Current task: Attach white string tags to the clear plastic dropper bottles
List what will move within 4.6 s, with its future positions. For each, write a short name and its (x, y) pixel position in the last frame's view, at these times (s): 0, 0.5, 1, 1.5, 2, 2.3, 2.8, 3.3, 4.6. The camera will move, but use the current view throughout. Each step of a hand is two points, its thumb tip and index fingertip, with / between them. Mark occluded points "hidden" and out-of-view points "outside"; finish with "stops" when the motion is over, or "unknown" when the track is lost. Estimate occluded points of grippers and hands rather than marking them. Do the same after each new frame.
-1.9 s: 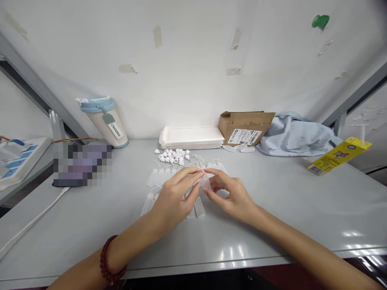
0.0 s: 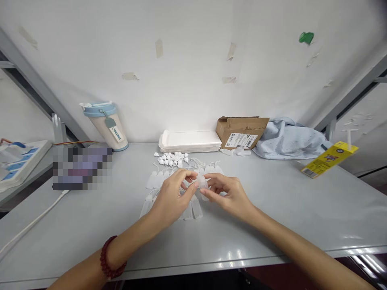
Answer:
clear plastic dropper bottle: (203, 184) (204, 188) (208, 204) (206, 206) (205, 205) stops
left hand: (196, 182)/(200, 179) (206, 200)/(208, 181) (208, 212)/(207, 199) (207, 213)/(205, 202) (204, 212)/(204, 202) (206, 218)/(203, 200) (202, 221)/(200, 199) (200, 221)/(200, 198) (199, 170)/(212, 172)
right hand: (203, 192)/(201, 180) (202, 188)/(202, 183) (205, 199)/(207, 203) (208, 202)/(211, 208) (205, 202)/(211, 209) (206, 202)/(211, 209) (207, 205)/(212, 211) (206, 205)/(211, 211) (250, 159)/(243, 152)

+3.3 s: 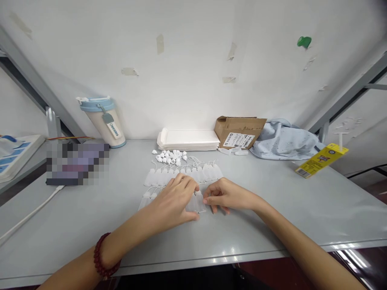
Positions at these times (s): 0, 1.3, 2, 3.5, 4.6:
white string tag: hidden hidden (204, 160) (197, 177) (193, 174)
left hand: (198, 217)/(198, 196) (197, 168)/(210, 170) (189, 165)/(204, 165) (191, 181)/(190, 179) (193, 179)/(195, 179)
right hand: (204, 202)/(208, 208) (247, 158)/(240, 152) (244, 159)/(237, 156) (202, 188)/(197, 181) (202, 188)/(196, 179)

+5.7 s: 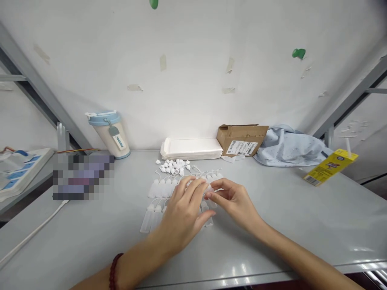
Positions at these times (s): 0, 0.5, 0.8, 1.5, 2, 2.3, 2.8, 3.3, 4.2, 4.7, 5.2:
clear plastic dropper bottle: (210, 196) (217, 211) (219, 219) (215, 214) stops
white string tag: hidden hidden hidden hidden hidden hidden hidden hidden hidden (195, 166) (188, 159)
left hand: (211, 209)/(211, 186) (215, 220)/(218, 203) (217, 228)/(219, 212) (214, 222)/(214, 209) (214, 222)/(214, 210) (214, 222)/(214, 211) (215, 221)/(215, 207) (215, 221)/(214, 205) (186, 173)/(188, 176) (194, 167)/(197, 168) (191, 163)/(189, 163)
right hand: (207, 193)/(208, 190) (215, 203)/(216, 204) (220, 213)/(220, 218) (219, 213)/(220, 220) (216, 212)/(220, 219) (215, 211)/(221, 219) (214, 208)/(224, 217) (229, 162)/(226, 161) (226, 168)/(225, 164) (228, 168)/(225, 166) (231, 167)/(228, 168)

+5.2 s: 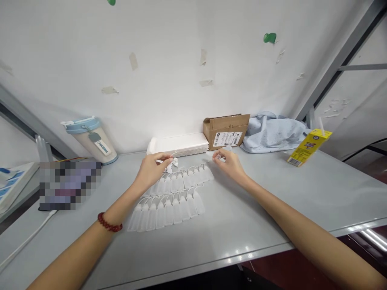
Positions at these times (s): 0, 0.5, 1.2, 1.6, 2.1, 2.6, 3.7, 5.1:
clear plastic dropper bottle: (209, 158) (195, 169) (192, 178) (194, 183) (192, 184) (195, 180) (210, 203) (207, 203)
white string tag: (172, 155) (175, 167) (179, 172) (176, 176) (183, 172) (188, 166) hidden hidden
left hand: (174, 159)/(174, 159) (176, 168)/(177, 169) (182, 175)/(185, 178) (187, 179)/(188, 181) (190, 181)/(191, 182) (188, 178)/(186, 165) (210, 211)/(211, 194) (207, 211)/(208, 198)
right hand: (216, 158)/(213, 159) (199, 172)/(206, 171) (194, 182)/(201, 179) (193, 186)/(198, 180) (191, 189)/(186, 173) (194, 180)/(189, 171) (208, 195)/(211, 199) (208, 196)/(214, 200)

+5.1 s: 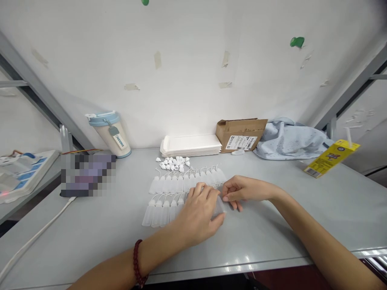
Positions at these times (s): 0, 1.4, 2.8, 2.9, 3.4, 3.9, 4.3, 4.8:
clear plastic dropper bottle: hidden hidden (236, 153) (236, 153) (236, 154) (216, 165) (204, 178) (205, 182)
white string tag: hidden hidden hidden hidden (181, 161) (188, 176) (192, 179) (195, 182)
left hand: (222, 213)/(222, 200) (191, 172)/(192, 173) (179, 171)/(192, 170) (179, 170)/(193, 168) (175, 169)/(183, 162) (186, 179)/(191, 180) (190, 182)/(195, 182) (195, 184)/(197, 185)
right hand: (224, 199)/(229, 203) (241, 160)/(237, 152) (245, 160)/(238, 150) (246, 161)/(238, 150) (244, 160)/(237, 153) (221, 167)/(218, 162) (211, 179)/(205, 174) (209, 184)/(204, 178)

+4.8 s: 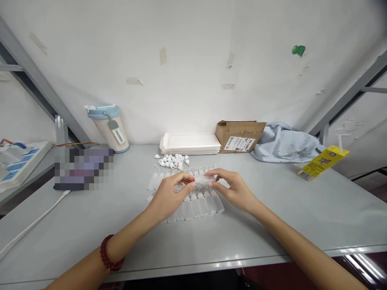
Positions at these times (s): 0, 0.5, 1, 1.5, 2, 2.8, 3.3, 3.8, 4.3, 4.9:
clear plastic dropper bottle: (204, 180) (204, 182) (204, 182) (205, 183) (205, 186) (202, 187) (218, 167) (207, 161) (206, 169) (201, 180)
white string tag: (195, 180) (194, 182) (193, 182) (196, 183) (197, 182) (196, 182) (216, 154) (197, 151) (200, 156) (192, 168)
small white bottle cap: hidden hidden hidden hidden hidden hidden hidden (158, 158) (157, 157) (192, 172)
left hand: (194, 182)/(196, 184) (196, 184)/(196, 184) (194, 181)/(196, 186) (196, 184)/(196, 188) (198, 185)/(197, 186) (201, 186)/(199, 188) (180, 169)/(183, 171) (156, 160)/(164, 158) (159, 160)/(158, 159) (193, 173)/(193, 173)
right hand: (209, 182)/(204, 177) (208, 185)/(202, 180) (208, 186)/(203, 181) (208, 187)/(203, 182) (205, 191)/(200, 183) (204, 193)/(195, 182) (220, 169)/(213, 162) (204, 158)/(199, 156) (205, 161)/(200, 166) (199, 169)/(197, 179)

